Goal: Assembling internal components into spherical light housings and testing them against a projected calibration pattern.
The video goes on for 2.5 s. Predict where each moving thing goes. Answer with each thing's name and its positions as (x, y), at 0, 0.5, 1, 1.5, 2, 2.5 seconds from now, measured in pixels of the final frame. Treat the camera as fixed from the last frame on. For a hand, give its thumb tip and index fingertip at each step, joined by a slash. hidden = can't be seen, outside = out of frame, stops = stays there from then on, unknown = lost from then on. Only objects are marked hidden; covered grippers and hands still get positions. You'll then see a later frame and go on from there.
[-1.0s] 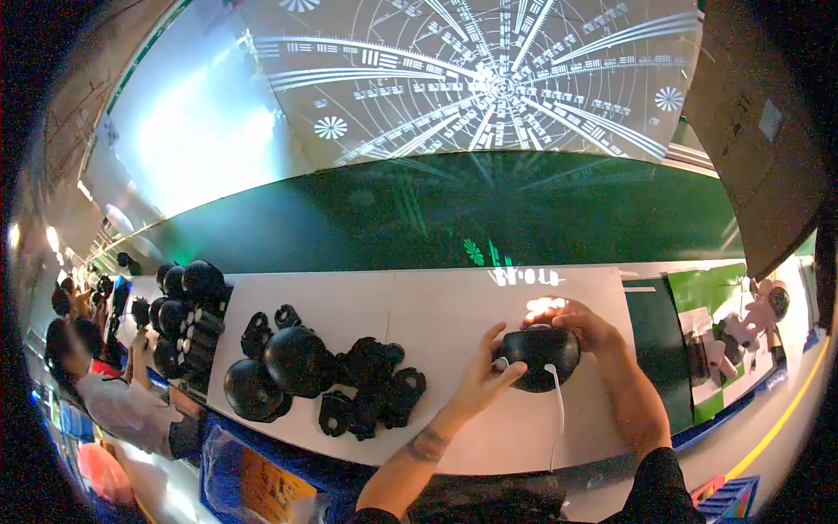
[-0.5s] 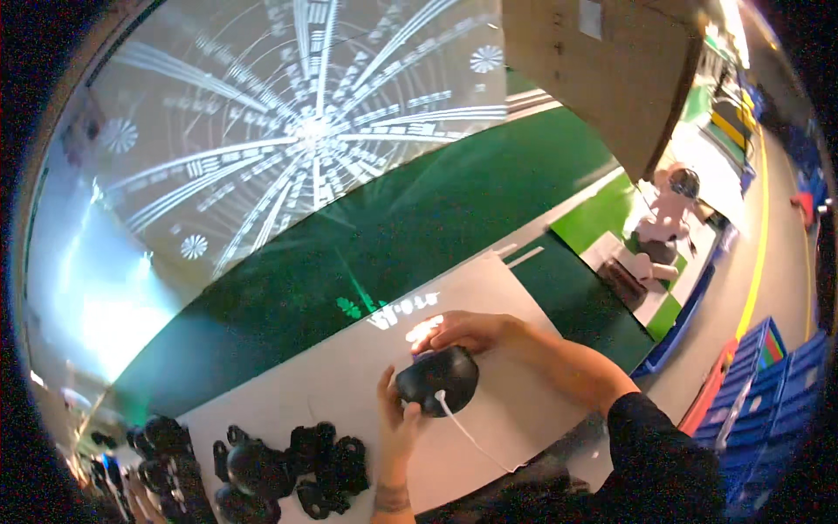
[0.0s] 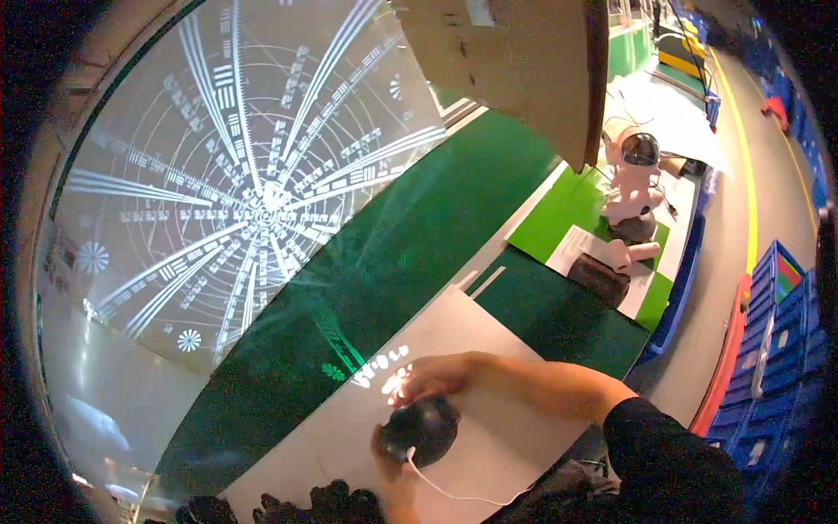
black spherical projector light with white cable: (419, 431) (375, 402) (349, 361) (347, 358) (348, 356) (361, 365)
left hand: (414, 459)/(380, 426) (367, 427)/(346, 406) (332, 375)/(329, 362) (327, 375)/(323, 363) (324, 371)/(320, 358) (348, 381)/(331, 369)
right hand: (403, 395)/(390, 398) (406, 336)/(400, 330) (408, 333)/(399, 326) (409, 335)/(400, 330) (413, 331)/(404, 324) (405, 343)/(399, 338)

